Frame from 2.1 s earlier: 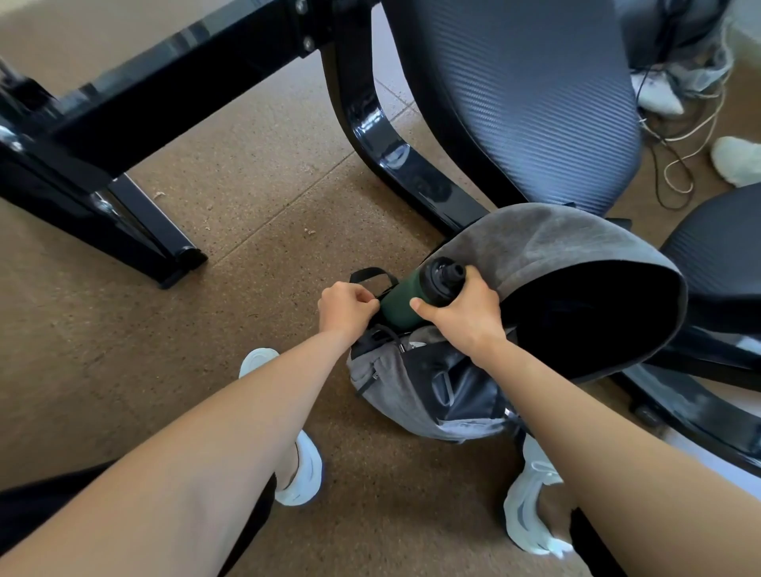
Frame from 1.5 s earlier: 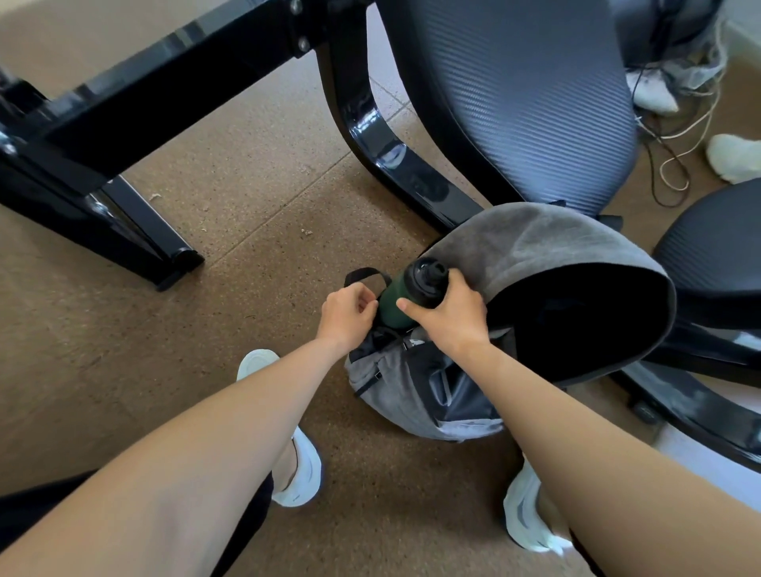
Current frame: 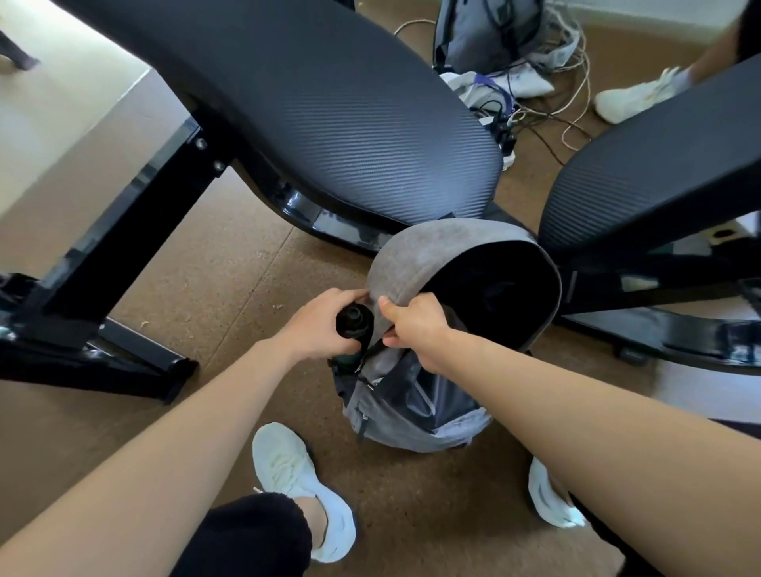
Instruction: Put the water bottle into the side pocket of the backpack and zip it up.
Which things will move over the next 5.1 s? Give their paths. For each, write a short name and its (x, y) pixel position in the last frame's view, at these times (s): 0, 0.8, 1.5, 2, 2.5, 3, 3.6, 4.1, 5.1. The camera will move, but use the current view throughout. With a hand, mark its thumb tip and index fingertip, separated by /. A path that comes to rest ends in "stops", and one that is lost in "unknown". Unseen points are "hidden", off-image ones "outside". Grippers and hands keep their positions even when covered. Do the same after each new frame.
dark green water bottle with black cap: (352, 332) (362, 334) (360, 340) (353, 335) (352, 338) (353, 339) hidden hidden (337, 340)
left hand: (359, 348)/(364, 298) (361, 353)/(366, 306) (342, 346)/(357, 312) (368, 338)/(352, 312) (358, 355)/(363, 316) (353, 350)/(363, 311) (371, 364)/(378, 333) (370, 352)/(367, 352) (386, 380)/(385, 349)
right hand: (380, 298)/(387, 308) (394, 289)/(396, 293) (398, 288)/(402, 291) (401, 294)/(403, 299) (395, 286)/(396, 292) (393, 290)/(394, 303) (446, 325)/(449, 317) (444, 378)/(448, 341) (464, 276)/(461, 287)

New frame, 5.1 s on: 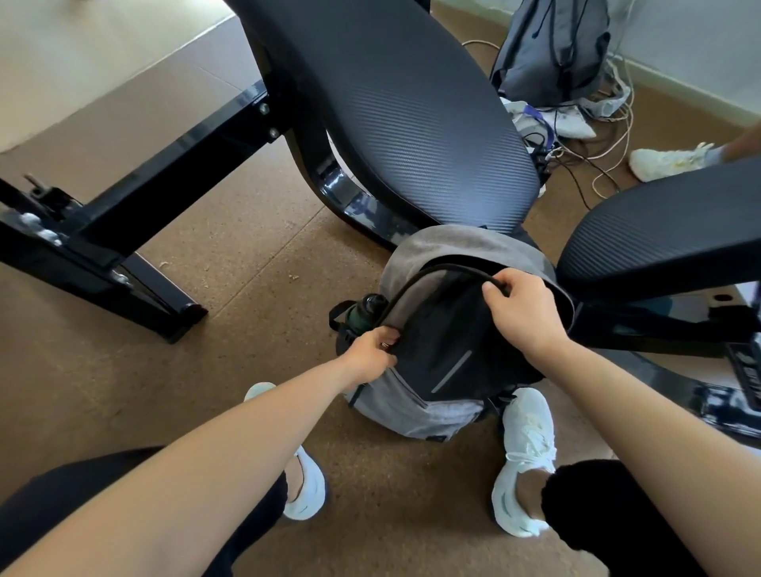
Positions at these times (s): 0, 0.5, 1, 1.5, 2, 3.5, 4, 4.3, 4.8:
grey and black backpack: (452, 333) (448, 332) (449, 331) (448, 333) (449, 340) (451, 330) (471, 337) (473, 338) (462, 330)
left hand: (391, 362)/(394, 335) (349, 325)/(365, 321) (378, 330)/(375, 332) (364, 321)/(356, 333) (387, 266)/(381, 286) (392, 273)/(390, 275) (474, 277)/(479, 241) (514, 275)/(503, 267) (483, 250)/(482, 244)
right hand: (490, 281)/(484, 291) (495, 246)/(490, 278) (503, 259)/(495, 281) (503, 268)/(496, 293) (494, 263)/(487, 295) (528, 248)/(518, 280) (558, 275)/(547, 284) (568, 279)/(560, 288) (582, 312)/(572, 318)

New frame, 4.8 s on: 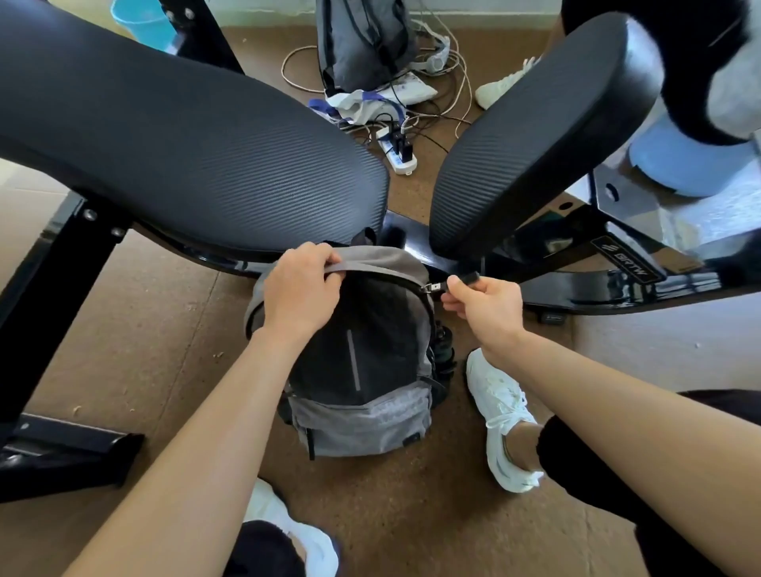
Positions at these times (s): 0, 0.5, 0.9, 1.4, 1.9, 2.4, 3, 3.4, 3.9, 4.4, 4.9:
grey and black backpack: (354, 351) (366, 355) (347, 350) (341, 353) (340, 354) (345, 356) (345, 355) (343, 355) (339, 354) (331, 358) (341, 351)
left hand: (337, 267)/(335, 261) (418, 280)/(411, 273) (387, 272)/(380, 266) (381, 272)/(378, 263) (383, 274)/(381, 261) (410, 313)/(367, 293) (381, 331)/(375, 297) (399, 309)/(376, 273) (373, 302)/(369, 263) (267, 330)/(258, 327) (279, 376)/(294, 375)
right hand: (453, 279)/(447, 290) (466, 284)/(460, 297) (451, 359)/(445, 369) (442, 380)/(443, 395) (414, 388)/(418, 387) (430, 376)/(439, 398) (426, 374)/(429, 389) (415, 296)/(414, 314) (410, 270)/(405, 289) (298, 312)/(302, 289) (259, 332)/(275, 304)

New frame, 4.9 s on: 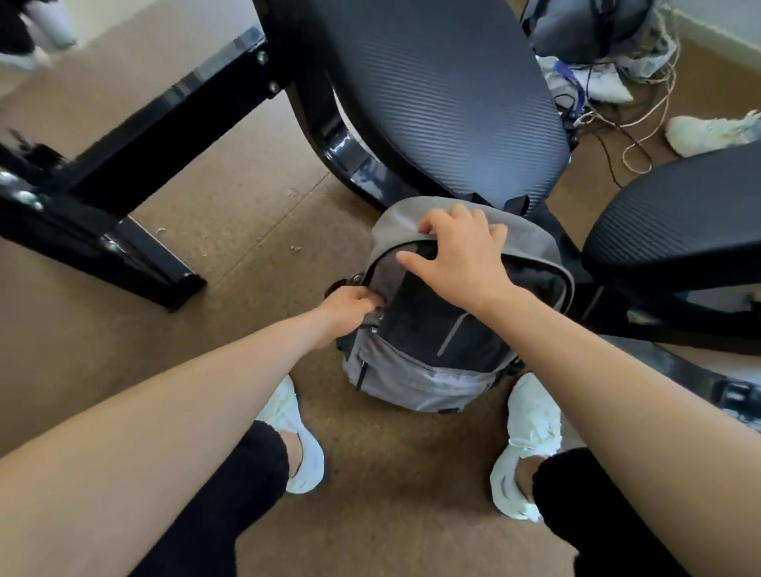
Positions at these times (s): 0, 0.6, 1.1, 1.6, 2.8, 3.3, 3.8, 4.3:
left hand: (375, 299)/(384, 306) (389, 333)/(392, 328) (362, 320)/(379, 327) (372, 344)/(371, 350) (396, 280)/(396, 301) (414, 221)/(421, 249) (424, 229)/(421, 251) (428, 236)/(428, 242)
right hand: (401, 252)/(423, 233) (427, 314)/(416, 258) (433, 311)/(420, 250) (430, 312)/(417, 248) (433, 235)/(437, 230) (451, 236)/(440, 210) (457, 234)/(469, 227) (462, 228)/(463, 224)

